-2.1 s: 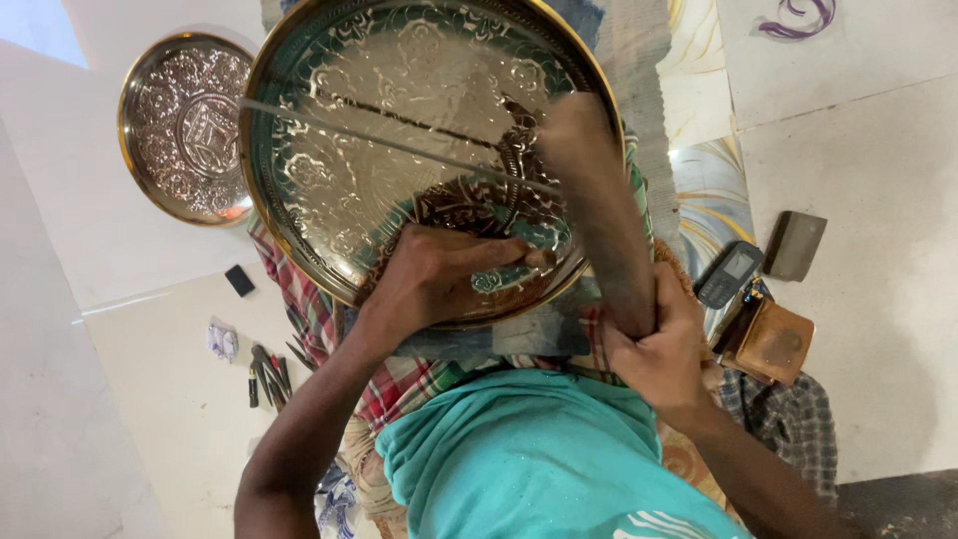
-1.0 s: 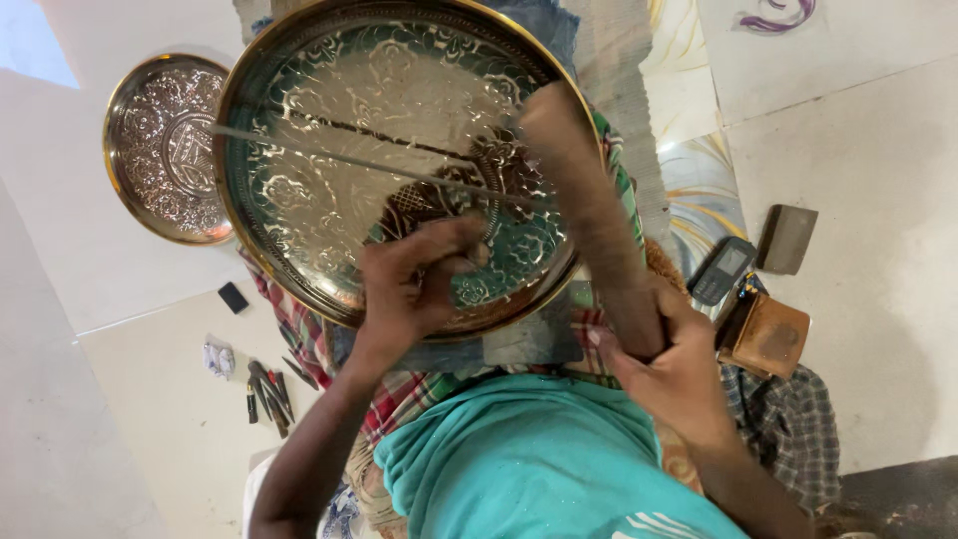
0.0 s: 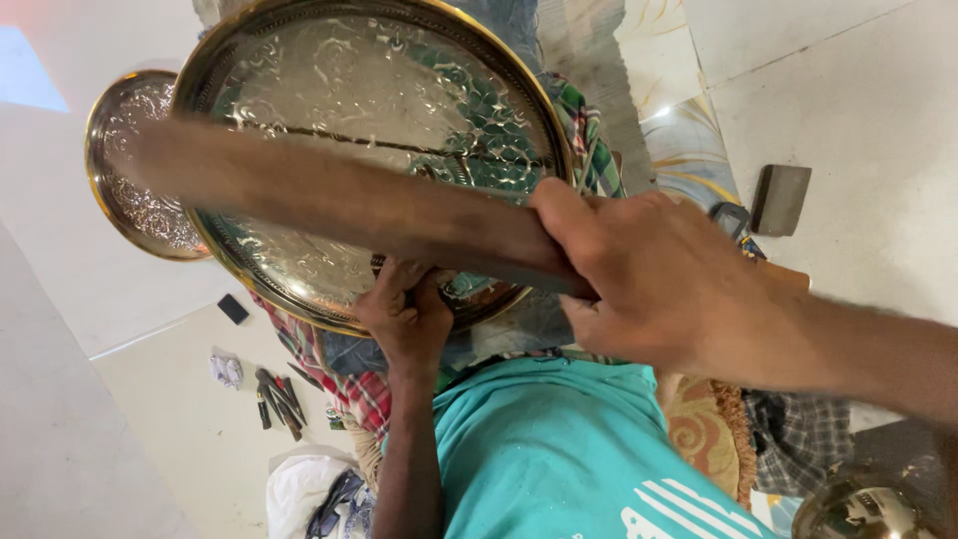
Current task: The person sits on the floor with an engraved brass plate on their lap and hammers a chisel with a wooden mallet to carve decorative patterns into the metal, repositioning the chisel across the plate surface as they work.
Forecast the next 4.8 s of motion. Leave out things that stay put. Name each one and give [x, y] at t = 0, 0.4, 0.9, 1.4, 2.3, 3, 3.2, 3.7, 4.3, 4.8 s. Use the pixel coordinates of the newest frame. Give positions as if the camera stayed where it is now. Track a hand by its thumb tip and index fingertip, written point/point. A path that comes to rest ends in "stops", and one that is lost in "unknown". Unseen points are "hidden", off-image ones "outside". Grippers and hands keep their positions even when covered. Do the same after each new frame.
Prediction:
wooden mallet stick: [359, 207] [347, 218] [399, 232] [345, 197] [413, 213] [480, 173] [568, 227] [574, 250] [582, 210] [576, 222]
small metal chisel: [437, 274] [434, 278] [436, 275] [436, 267] [443, 258] [402, 226] [484, 231] [490, 267] stops
left hand: [426, 268]/[431, 254] [424, 267]/[430, 255] [425, 273]/[434, 259] [424, 269]/[438, 253] [421, 271]/[435, 246] [433, 258]/[423, 220] [453, 267]/[481, 221] [435, 275]/[503, 252] [432, 280]/[494, 258] [439, 278]/[497, 265]
right hand: [577, 304]/[571, 235] [565, 288]/[551, 228] [575, 287]/[557, 219] [550, 286]/[537, 217] [568, 284]/[550, 213] [528, 310]/[552, 276] [545, 344]/[566, 308] [565, 356]/[581, 321] [585, 332]/[616, 314] [567, 340]/[584, 313]

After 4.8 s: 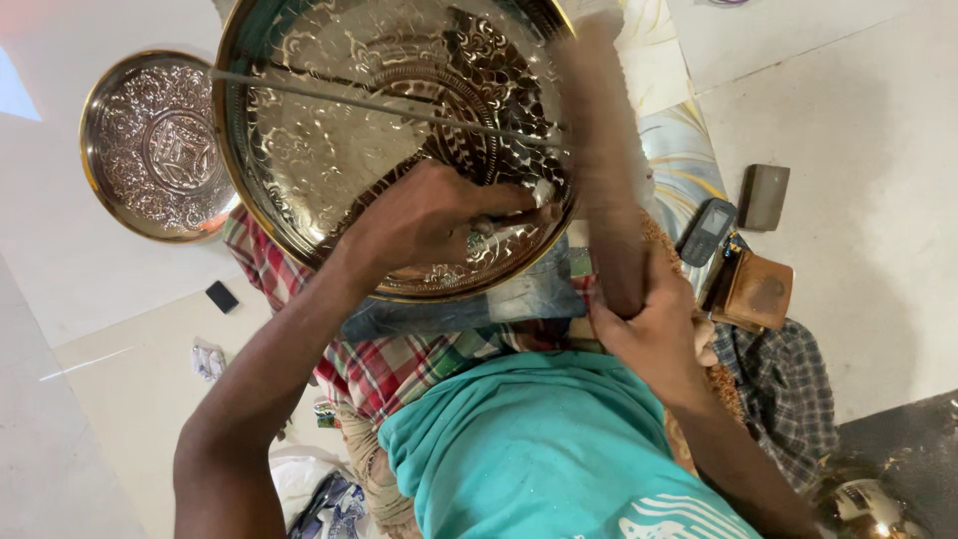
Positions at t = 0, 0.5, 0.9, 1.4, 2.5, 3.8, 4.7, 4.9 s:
wooden mallet stick: [606, 168] [594, 188] [576, 200] [632, 196] [730, 215] [622, 192] [648, 221] [711, 235]
small metal chisel: [521, 216] [524, 220] [520, 222] [534, 224] [544, 226] [541, 232] stops
left hand: [467, 223]/[530, 206] [463, 230]/[538, 202] [467, 235]/[540, 209] [466, 232]/[542, 206] [479, 231]/[553, 212] [476, 232]/[547, 217] stops
right hand: [596, 289]/[613, 262] [583, 301]/[591, 271] [574, 306]/[592, 274] [579, 286]/[607, 258] [593, 275]/[610, 265] [568, 281]/[591, 250] [575, 302]/[604, 271] [583, 284]/[604, 277]

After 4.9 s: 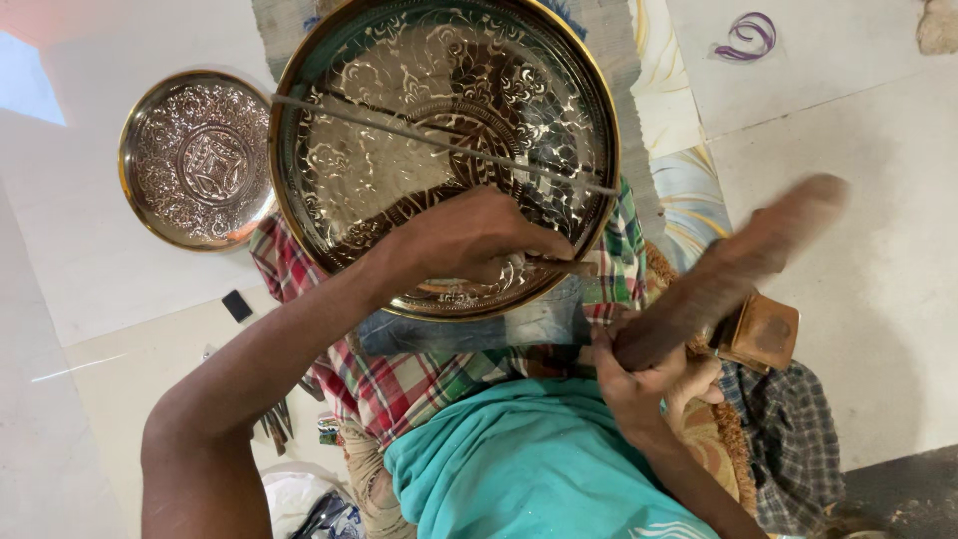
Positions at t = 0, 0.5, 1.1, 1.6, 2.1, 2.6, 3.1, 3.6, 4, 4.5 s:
wooden mallet stick: [726, 274] [637, 258] [737, 291] [716, 273] [674, 266] [723, 194] [768, 28] [649, 138] [778, 20] [741, 43]
small metal chisel: [558, 265] [563, 267] [565, 270] [570, 266] [568, 269] [337, 222] [275, 340] [285, 309] [395, 252] [426, 230]
large engraved brass plate: [445, 151] [445, 151] [445, 151] [445, 151] [445, 151] [445, 151] [457, 138] [465, 140] [468, 137] [472, 113]
left hand: [504, 248]/[571, 251] [504, 252]/[571, 258] [508, 248]/[578, 257] [512, 247]/[581, 253] [509, 256]/[582, 259] [368, 233]/[348, 208] [302, 341]/[289, 325] [322, 319]/[294, 299] [427, 274]/[410, 243] [437, 253]/[428, 222]
right hand: [597, 314]/[619, 309] [591, 320]/[617, 279] [604, 294]/[620, 291] [599, 305]/[614, 300] [602, 305]/[622, 280] [609, 279]/[633, 264] [621, 192]/[652, 165] [570, 254]/[598, 234] [638, 144]/[680, 120] [635, 176]/[668, 157]

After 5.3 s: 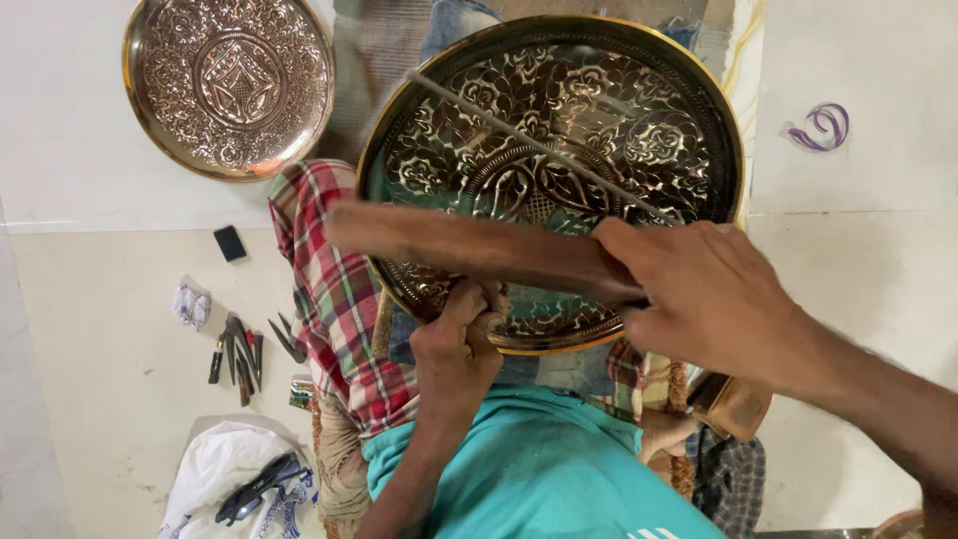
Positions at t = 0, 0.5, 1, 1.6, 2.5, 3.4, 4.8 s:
wooden mallet stick: [486, 252] [479, 245] [487, 192] [486, 230] [561, 189] [633, 283] [601, 277]
small metal chisel: [493, 296] [492, 292] [493, 289] [495, 287] [496, 291] [556, 321] [559, 310]
left hand: [471, 316]/[487, 286] [475, 317]/[491, 288] [483, 324]/[492, 292] [477, 323]/[493, 286] [486, 333]/[496, 297] [530, 337]/[575, 309] [515, 325]/[564, 292]
right hand: [633, 317]/[622, 257] [632, 312]/[616, 254] [628, 304]/[625, 243] [628, 312]/[624, 256] [693, 304]/[688, 261] [615, 387]/[638, 358] [656, 385]/[677, 343]

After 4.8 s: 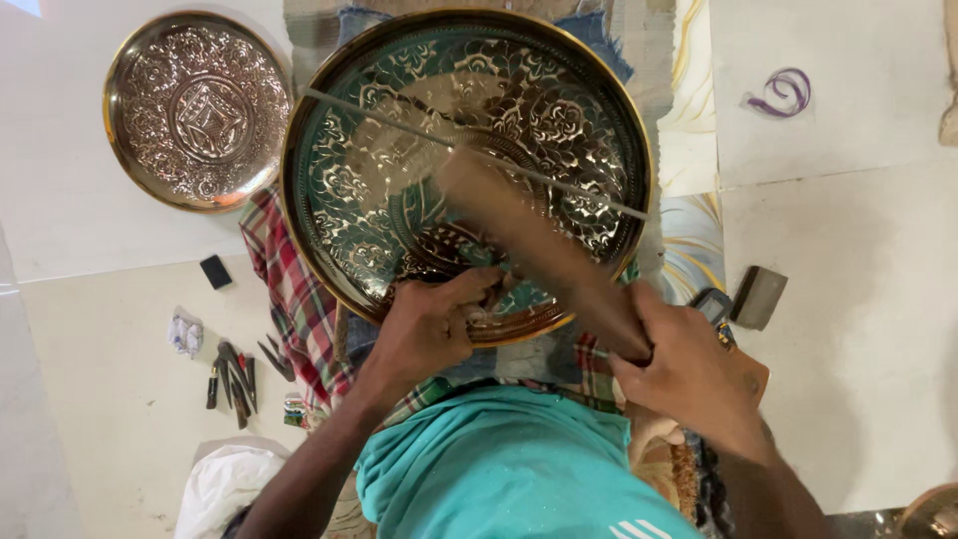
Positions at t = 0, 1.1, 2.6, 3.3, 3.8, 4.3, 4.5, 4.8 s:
wooden mallet stick: [546, 255] [602, 215] [492, 249] [441, 185] [439, 209] [436, 224] [442, 178] [463, 178]
small metal chisel: [498, 287] [508, 288] [458, 280] [470, 272] [467, 277] [463, 283] [469, 270] [449, 270]
left hand: [459, 308]/[499, 269] [459, 313]/[503, 274] [454, 309]/[456, 265] [442, 301]/[461, 270] [446, 308]/[462, 276] [444, 303]/[457, 271] [445, 305]/[458, 275] [446, 290]/[451, 266]
right hand: [612, 356]/[627, 311] [599, 326]/[615, 287] [558, 344]/[563, 299] [562, 294]/[569, 239] [571, 298]/[574, 245] [575, 302]/[570, 250] [571, 289]/[578, 238] [557, 300]/[565, 266]

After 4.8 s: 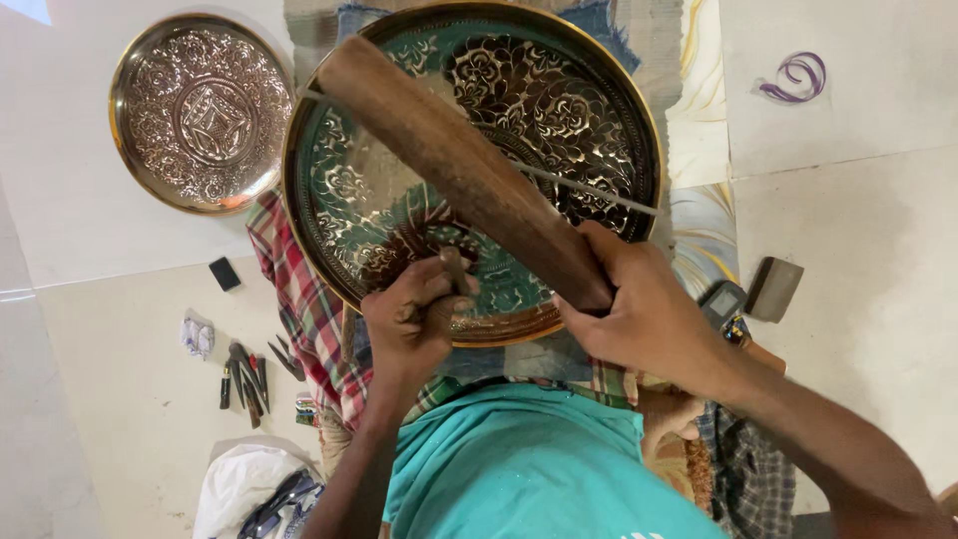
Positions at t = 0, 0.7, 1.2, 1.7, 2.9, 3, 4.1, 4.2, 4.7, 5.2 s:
wooden mallet stick: [467, 177] [477, 143] [446, 218] [456, 220] [590, 163] [597, 165] [439, 214] [421, 217] [436, 243] [363, 238]
small metal chisel: [455, 271] [478, 276] [477, 283] [478, 280] [413, 251] [432, 241] [463, 283] [464, 282] hidden hidden
left hand: [452, 291]/[457, 266] [459, 289]/[476, 273] [457, 287]/[475, 271] [461, 284]/[473, 264] [443, 277]/[428, 240] [456, 273]/[442, 229] [445, 278]/[459, 262] [445, 275]/[449, 258] [446, 291]/[443, 264] [445, 297]/[445, 287]
right hand: [566, 300]/[574, 265] [583, 288]/[597, 261] [592, 316]/[580, 235] [599, 310]/[586, 233] [558, 310]/[577, 278] [548, 330]/[567, 299] [594, 301]/[575, 217] [599, 297]/[562, 206] [615, 289]/[598, 236] [567, 302]/[554, 245]

